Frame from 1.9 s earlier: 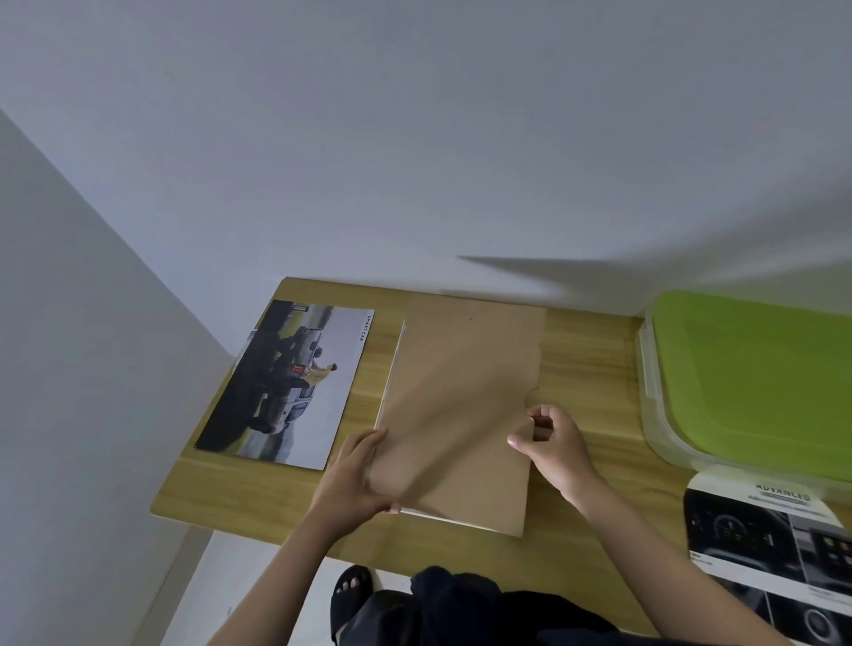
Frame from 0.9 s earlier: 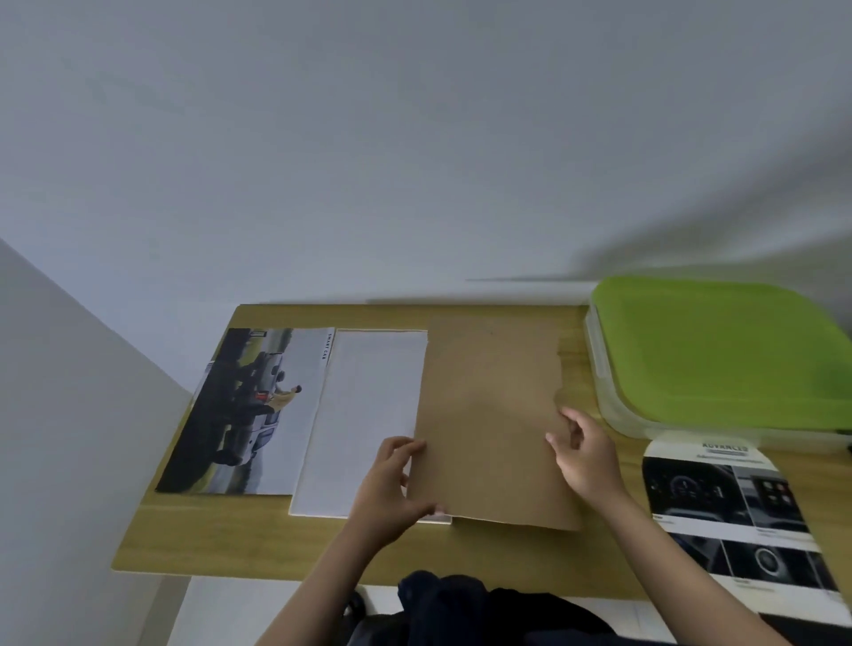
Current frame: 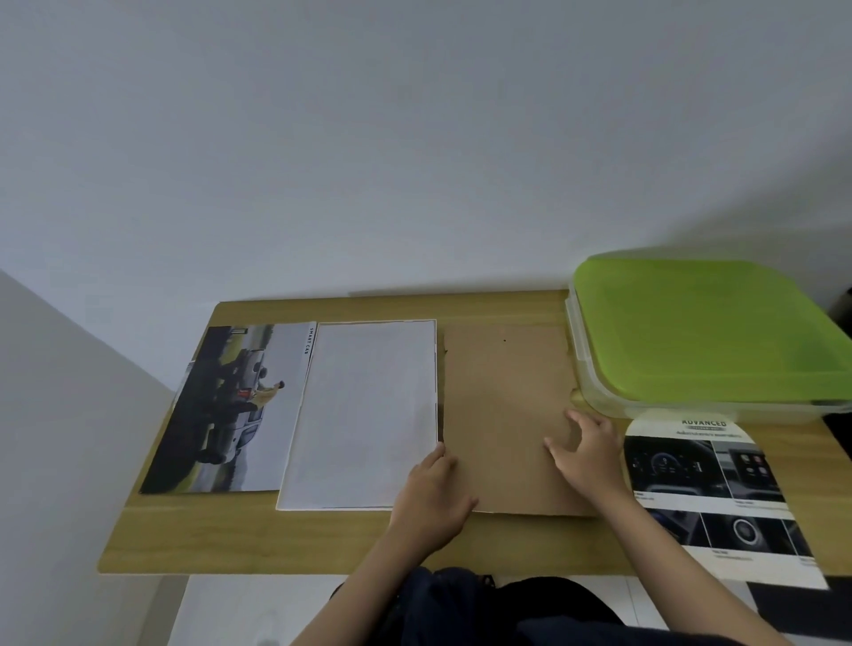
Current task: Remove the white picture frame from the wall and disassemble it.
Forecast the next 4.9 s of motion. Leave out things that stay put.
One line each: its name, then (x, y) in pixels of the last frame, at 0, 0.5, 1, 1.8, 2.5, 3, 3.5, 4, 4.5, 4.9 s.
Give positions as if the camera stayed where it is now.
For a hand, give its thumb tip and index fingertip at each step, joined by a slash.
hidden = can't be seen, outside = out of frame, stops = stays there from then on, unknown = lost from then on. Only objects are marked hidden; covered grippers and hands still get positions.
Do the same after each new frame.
white paper sheet: (367, 410) (367, 410) (367, 410) (367, 410) (369, 410) (370, 409) (367, 408) (380, 387) (440, 430) (580, 492)
left hand: (477, 491)/(456, 447) (408, 473)/(383, 436) (366, 490)/(311, 452) (360, 484)/(315, 457) (355, 477)/(311, 446) (356, 478)/(314, 447) (357, 478)/(313, 448) (344, 485)/(314, 488) (388, 555)/(381, 509) (503, 593)/(511, 581)
right hand: (547, 441)/(567, 414) (501, 440)/(509, 419) (401, 474)/(416, 417) (407, 493)/(416, 424) (393, 468)/(412, 417) (380, 447)/(403, 409) (400, 384)/(405, 364) (426, 347)/(422, 320) (543, 399)/(555, 371) (769, 574)/(787, 564)

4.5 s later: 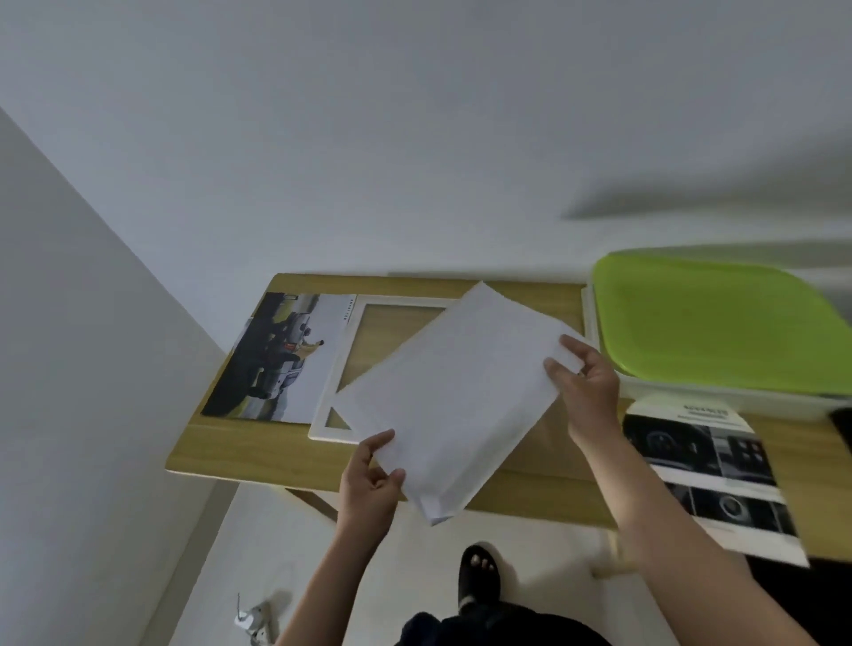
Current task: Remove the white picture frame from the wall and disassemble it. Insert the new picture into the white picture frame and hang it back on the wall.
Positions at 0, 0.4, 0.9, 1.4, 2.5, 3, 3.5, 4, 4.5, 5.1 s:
white paper sheet: (457, 397) (590, 476) (700, 494) (687, 489) (683, 487) (699, 464) stops
double-sided car picture: (280, 356) (280, 356) (280, 356) (280, 356) (280, 356) (280, 356) (280, 356) (292, 360) (297, 340) (406, 377)
left hand: (399, 476)/(396, 436) (493, 517)/(500, 505) (638, 505)/(630, 472) (648, 499)/(625, 468) (668, 485)/(624, 449) (395, 414)/(376, 402) (248, 398)/(218, 392) (233, 408)/(222, 389) (221, 386)/(215, 370) (328, 413)/(326, 400)
right hand: (546, 362)/(560, 339) (740, 530)/(757, 521) outside outside (814, 515)/(826, 485) (504, 411)/(504, 390) (299, 396)/(304, 373) (304, 388)/(319, 373) (323, 360)/(320, 342) (440, 401)/(443, 384)

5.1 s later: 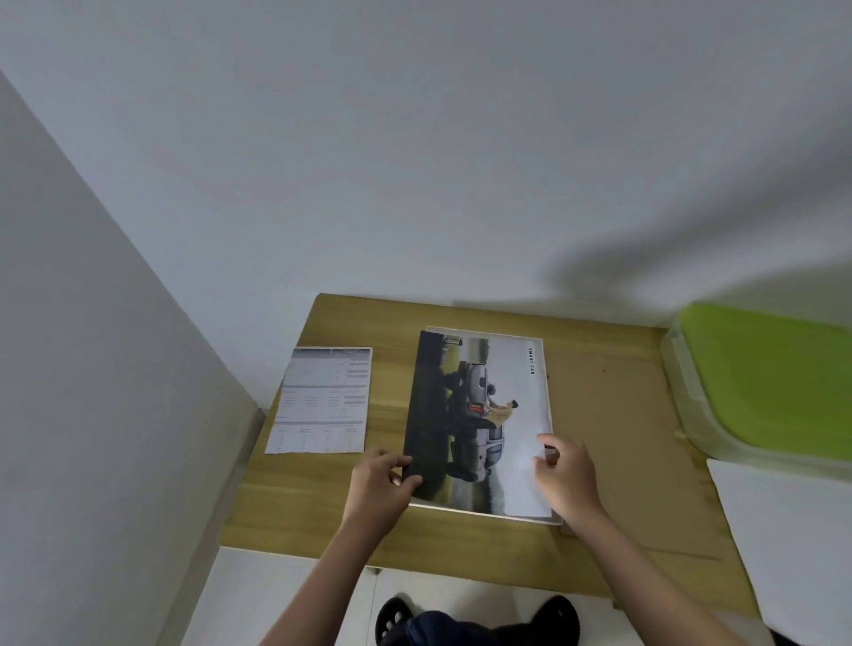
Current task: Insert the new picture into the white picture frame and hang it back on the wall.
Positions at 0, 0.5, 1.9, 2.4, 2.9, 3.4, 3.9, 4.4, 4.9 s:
brown cardboard backing board: (626, 444) (626, 444) (626, 444) (627, 448) (630, 442) (631, 426) (568, 417) (469, 419) (470, 415)
double-sided car picture: (477, 421) (482, 421) (437, 420) (437, 420) (437, 420) (437, 420) (437, 420) (437, 420) hidden
left hand: (419, 474)/(412, 457) (433, 487)/(420, 456) (615, 486)/(583, 454) (630, 483)/(588, 451) (618, 476)/(579, 450) (601, 472)/(573, 445) (518, 455)/(506, 427) (412, 450)/(400, 426) (415, 450)/(408, 424)
right hand: (540, 460)/(537, 439) (543, 464)/(545, 443) (674, 484)/(678, 465) (682, 476)/(679, 460) (700, 471)/(685, 446) (708, 450)/(692, 422) (632, 435)/(629, 408) (524, 436)/(527, 413) (527, 435)/(535, 412)

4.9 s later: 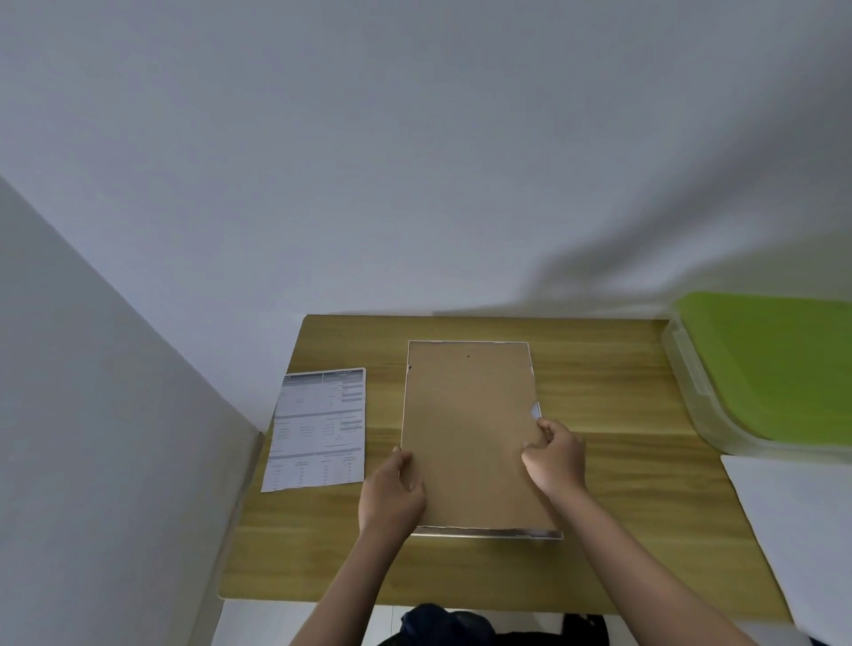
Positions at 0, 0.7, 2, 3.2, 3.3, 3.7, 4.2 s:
brown cardboard backing board: (471, 432) (473, 427) (473, 426) (472, 424) (471, 423) (476, 415) (477, 361)
large white picture frame: (473, 434) (473, 434) (473, 434) (473, 434) (473, 434) (475, 418) (478, 358)
left hand: (417, 476)/(408, 447) (418, 478)/(409, 446) (418, 506)/(412, 444) (435, 388)/(419, 352) (435, 389)/(419, 353) (415, 384)/(419, 352) (407, 337)/(408, 292)
right hand: (533, 447)/(539, 421) (518, 449)/(534, 425) (520, 499)/(534, 434) (505, 381)/(523, 347) (504, 381)/(522, 347) (510, 374)/(526, 342) (520, 309)/(539, 270)

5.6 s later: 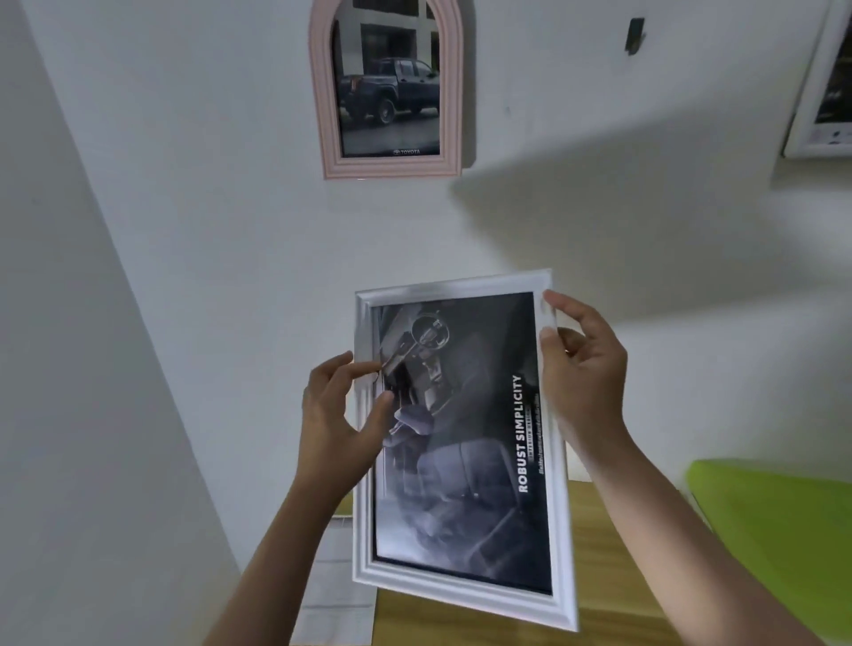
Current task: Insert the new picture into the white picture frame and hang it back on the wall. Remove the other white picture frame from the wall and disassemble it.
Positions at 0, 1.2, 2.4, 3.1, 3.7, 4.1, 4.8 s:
double-sided car picture: (459, 440) (605, 182) (611, 183) (605, 179) stops
large white picture frame: (461, 442) (607, 175) (614, 181) (606, 179) stops
small white picture frame with truck photo: (825, 87) (825, 87) (825, 87) (825, 87) outside outside (689, 214)
left hand: (391, 395)/(384, 368) (544, 174)/(550, 145) (546, 212)/(541, 168) (754, 177)/(752, 129) (816, 143)/(841, 94) (809, 139)/(835, 89) (621, 296)/(635, 250)
right hand: (550, 328)/(544, 295) (720, 80)/(726, 38) (703, 138)/(744, 76) outside outside outside (748, 285)/(764, 222)

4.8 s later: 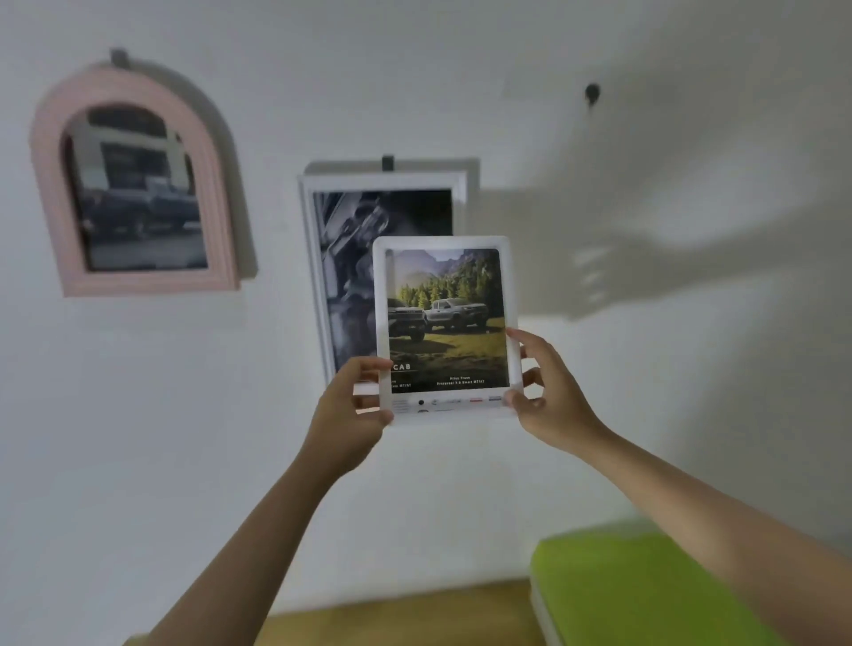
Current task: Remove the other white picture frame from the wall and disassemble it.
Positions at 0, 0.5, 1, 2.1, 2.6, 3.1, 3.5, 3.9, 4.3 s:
small white picture frame with truck photo: (446, 326) (315, 610) outside outside outside outside outside outside outside
left hand: (390, 414)/(394, 368) outside outside outside/(206, 642) outside outside outside outside outside
right hand: (506, 389)/(503, 333) (393, 620)/(382, 578) outside outside outside outside outside outside outside

